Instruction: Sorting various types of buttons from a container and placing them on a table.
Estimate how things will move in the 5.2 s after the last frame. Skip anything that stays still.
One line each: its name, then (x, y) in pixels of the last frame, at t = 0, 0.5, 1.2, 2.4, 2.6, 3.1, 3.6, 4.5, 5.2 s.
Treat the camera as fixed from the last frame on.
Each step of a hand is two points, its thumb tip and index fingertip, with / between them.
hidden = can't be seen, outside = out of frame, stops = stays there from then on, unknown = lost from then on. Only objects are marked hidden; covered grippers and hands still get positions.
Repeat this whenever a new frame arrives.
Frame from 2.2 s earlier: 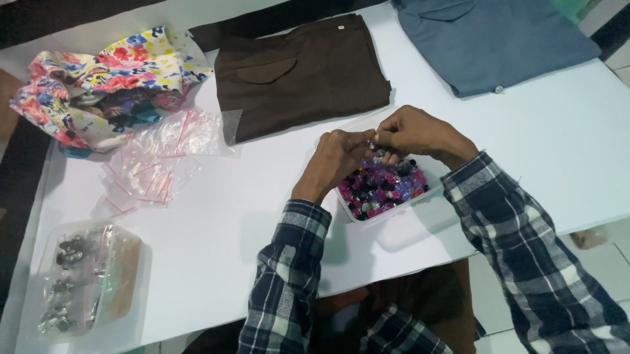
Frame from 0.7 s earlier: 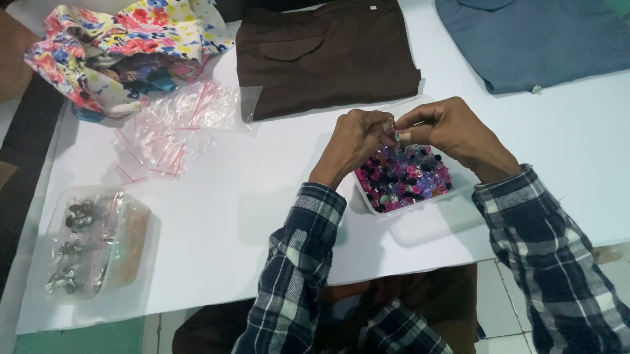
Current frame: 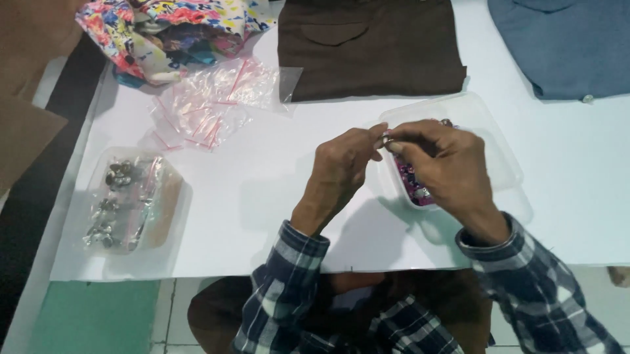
clear plastic container of colorful buttons: (451, 149) (451, 149) (451, 149) (451, 149) (451, 149) (451, 149) (451, 149) (445, 158) (445, 160)
round metal button: (380, 141) (326, 170) (325, 171) (333, 168) (329, 169) stops
round metal button: (387, 140) (329, 171) (331, 169) (341, 169) (337, 169) stops
left hand: (377, 141)/(384, 144) (318, 176)/(328, 170) (321, 176)/(327, 169) (328, 175)/(332, 166) (326, 175)/(330, 165) (325, 174)/(329, 166) (325, 174)/(327, 165) (402, 179)/(411, 145) (414, 167)/(422, 162)
right hand: (394, 146)/(389, 131) (337, 177)/(330, 170) (335, 172)/(334, 160) (345, 174)/(338, 161) (344, 174)/(338, 161) (342, 175)/(336, 163) (339, 177)/(336, 165) (450, 171)/(426, 160) (478, 160)/(468, 155)

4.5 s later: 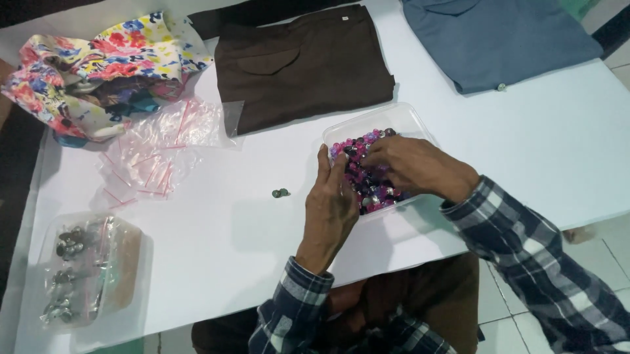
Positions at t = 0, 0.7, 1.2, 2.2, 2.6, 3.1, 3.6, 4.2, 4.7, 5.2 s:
left hand: (344, 189)/(346, 156) (362, 172)/(368, 166) (360, 166)/(371, 148) (361, 161)/(375, 149) (364, 160)/(373, 146) (367, 162)/(367, 145) (371, 158)/(371, 139) (371, 149)/(382, 139) (370, 150)/(379, 140) (372, 156)/(385, 143)
right hand: (389, 172)/(367, 165) (415, 157)/(406, 153) (392, 152)/(387, 149) (394, 159)/(393, 154) (393, 164)/(397, 160) (389, 162)/(389, 155) (382, 147)/(370, 145) (385, 158)/(373, 154) (402, 147)/(388, 141) (402, 157)/(391, 155)

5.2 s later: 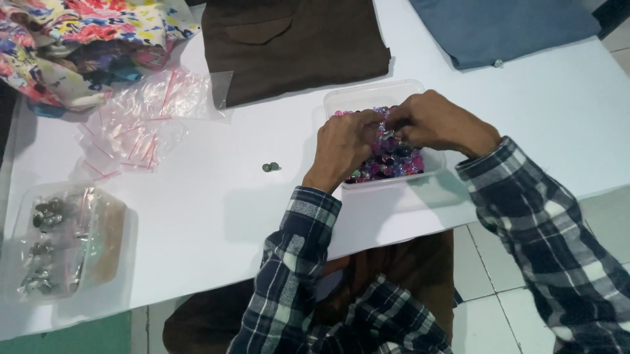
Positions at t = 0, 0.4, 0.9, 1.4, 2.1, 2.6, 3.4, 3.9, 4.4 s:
round metal button: hidden hidden hidden (374, 124) (356, 120) (255, 169) (272, 177) stops
round metal button: hidden hidden hidden hidden (375, 112) (281, 165) (281, 175) stops
left hand: (370, 133)/(383, 119) (383, 131)/(388, 104) (385, 133)/(397, 124) (370, 133)/(374, 125) (355, 128)/(353, 117) (247, 179)/(240, 172) (262, 181)/(263, 174) (266, 188)/(256, 171) (350, 170)/(355, 159)
right hand: (400, 134)/(389, 132) (397, 137)/(381, 112) (396, 134)/(380, 111) (416, 136)/(415, 144) (373, 116)/(373, 108) (275, 179)/(270, 167) (280, 179)/(278, 173) (279, 181)/(281, 171) (412, 145)/(398, 143)

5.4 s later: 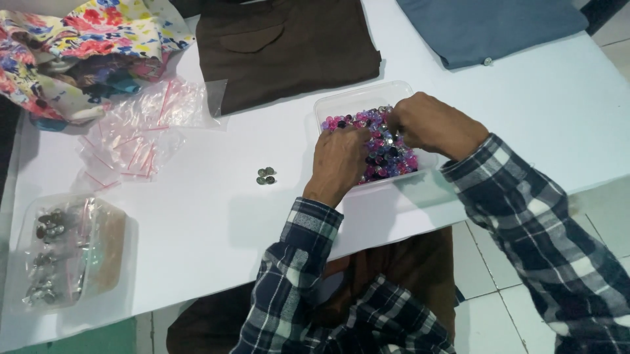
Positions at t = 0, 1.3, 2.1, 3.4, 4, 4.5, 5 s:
left hand: (359, 151)/(372, 141) (351, 138)/(370, 124) (349, 139)/(368, 122) (365, 125)/(372, 115) (353, 143)/(367, 127) (349, 140)/(363, 131) (364, 125)/(369, 115)
right hand: (408, 136)/(394, 134) (405, 153)/(396, 150) (393, 132)/(386, 133) (381, 125)/(371, 117) (384, 113)/(377, 112) (382, 116)/(368, 118) (371, 127)/(360, 115)

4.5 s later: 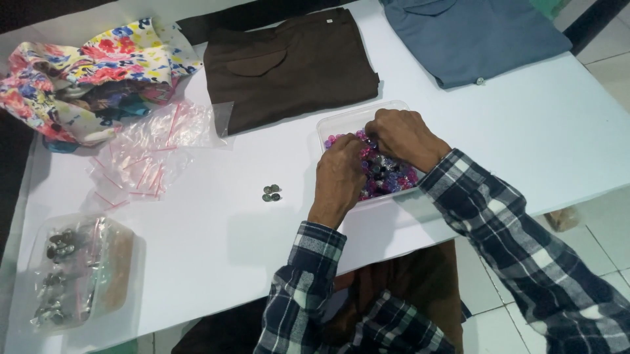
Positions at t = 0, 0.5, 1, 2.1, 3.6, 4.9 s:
round metal button: hidden hidden (363, 140) (270, 204) stops
round metal button: hidden (370, 142) (371, 140) (277, 203) stops
left hand: (353, 155)/(367, 147) (368, 141)/(372, 132) (367, 147)/(365, 131) (264, 208)/(265, 201) (337, 161)/(342, 146) (356, 165)/(366, 163)
right hand: (384, 132)/(370, 134) (374, 142)/(364, 132) (376, 146)/(369, 134) (281, 205)/(279, 200) (356, 152)/(341, 150) (388, 150)/(380, 152)

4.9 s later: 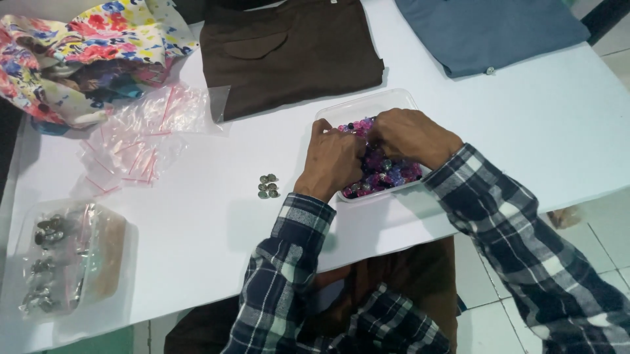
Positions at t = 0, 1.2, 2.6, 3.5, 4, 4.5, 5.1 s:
round metal button: hidden (377, 140) hidden hidden (367, 133) (363, 133) (254, 222)
round metal button: hidden hidden hidden (377, 134) (374, 133) (371, 133) (273, 216)
left hand: (353, 159)/(363, 158) (369, 141)/(369, 132) (349, 151)/(366, 137) (368, 140)/(372, 130) (365, 129)/(368, 125) (366, 137)/(369, 131) (250, 226)/(249, 221)
right hand: (387, 144)/(378, 146) (375, 135)/(369, 143) (391, 144)/(393, 144) (372, 137)/(371, 137) (378, 135)/(370, 125) (374, 134)/(371, 126) (280, 216)/(276, 211)

